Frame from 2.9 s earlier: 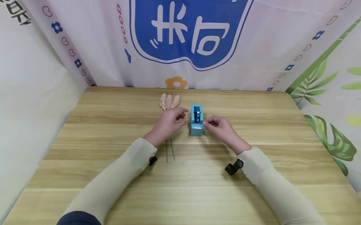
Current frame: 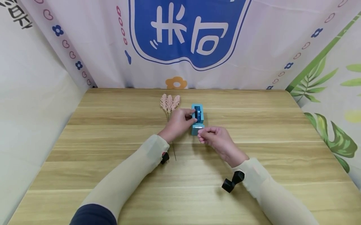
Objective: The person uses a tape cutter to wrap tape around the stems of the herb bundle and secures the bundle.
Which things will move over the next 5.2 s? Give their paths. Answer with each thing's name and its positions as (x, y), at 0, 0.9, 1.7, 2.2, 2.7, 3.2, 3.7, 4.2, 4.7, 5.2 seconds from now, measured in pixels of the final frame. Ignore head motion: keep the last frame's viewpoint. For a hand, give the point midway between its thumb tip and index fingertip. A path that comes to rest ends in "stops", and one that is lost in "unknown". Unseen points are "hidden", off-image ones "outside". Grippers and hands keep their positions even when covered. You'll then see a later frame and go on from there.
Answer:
left hand: (192, 115) (192, 115) (192, 115) (192, 115) (192, 115) (192, 115) (176, 112) (165, 130) (164, 128) (159, 120)
right hand: (194, 132) (194, 139) (196, 147) (196, 152) (196, 157) (196, 161) stops

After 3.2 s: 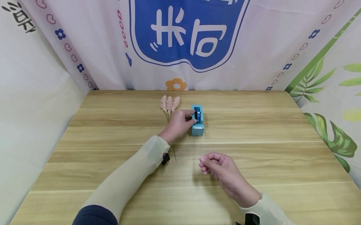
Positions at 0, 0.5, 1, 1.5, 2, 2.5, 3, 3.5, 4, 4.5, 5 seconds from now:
bundle of pink flower stems: (169, 116) (169, 116) (172, 116) (173, 116) (171, 114) (167, 110) (158, 110) (155, 134) (160, 148) (177, 148) (204, 143)
left hand: (191, 116) (176, 113) (165, 131) (164, 128) (159, 121) (156, 120) (142, 124) (132, 146) (135, 158) (152, 157) (176, 150)

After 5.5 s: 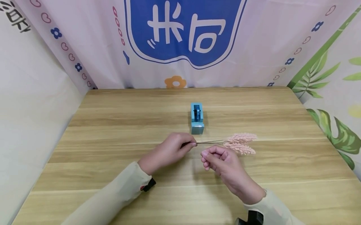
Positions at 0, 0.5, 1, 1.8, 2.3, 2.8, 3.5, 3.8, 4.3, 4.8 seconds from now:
right hand: (197, 155) (196, 155) (195, 155) (193, 150) (193, 149) (193, 153) (198, 146) (195, 146) (195, 148) (195, 149)

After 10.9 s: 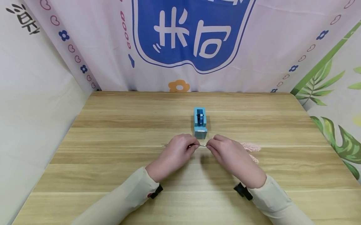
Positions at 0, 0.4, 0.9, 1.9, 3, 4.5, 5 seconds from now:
bundle of pink flower stems: (222, 148) (222, 146) (221, 146) (219, 144) (218, 143) (219, 140) (217, 139)
left hand: (194, 146) (194, 147) (194, 147) (195, 145) (195, 143) (195, 138) (195, 137)
right hand: (203, 148) (203, 148) (202, 147) (201, 145) (200, 143) (199, 139) (198, 137)

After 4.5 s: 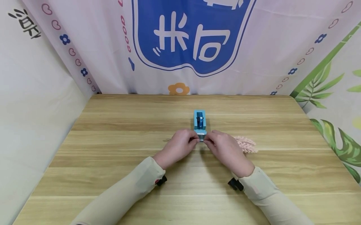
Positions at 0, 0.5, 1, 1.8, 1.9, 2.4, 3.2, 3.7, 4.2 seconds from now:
left hand: (194, 141) (195, 140) (195, 140) (194, 140) (193, 139) (193, 127) stops

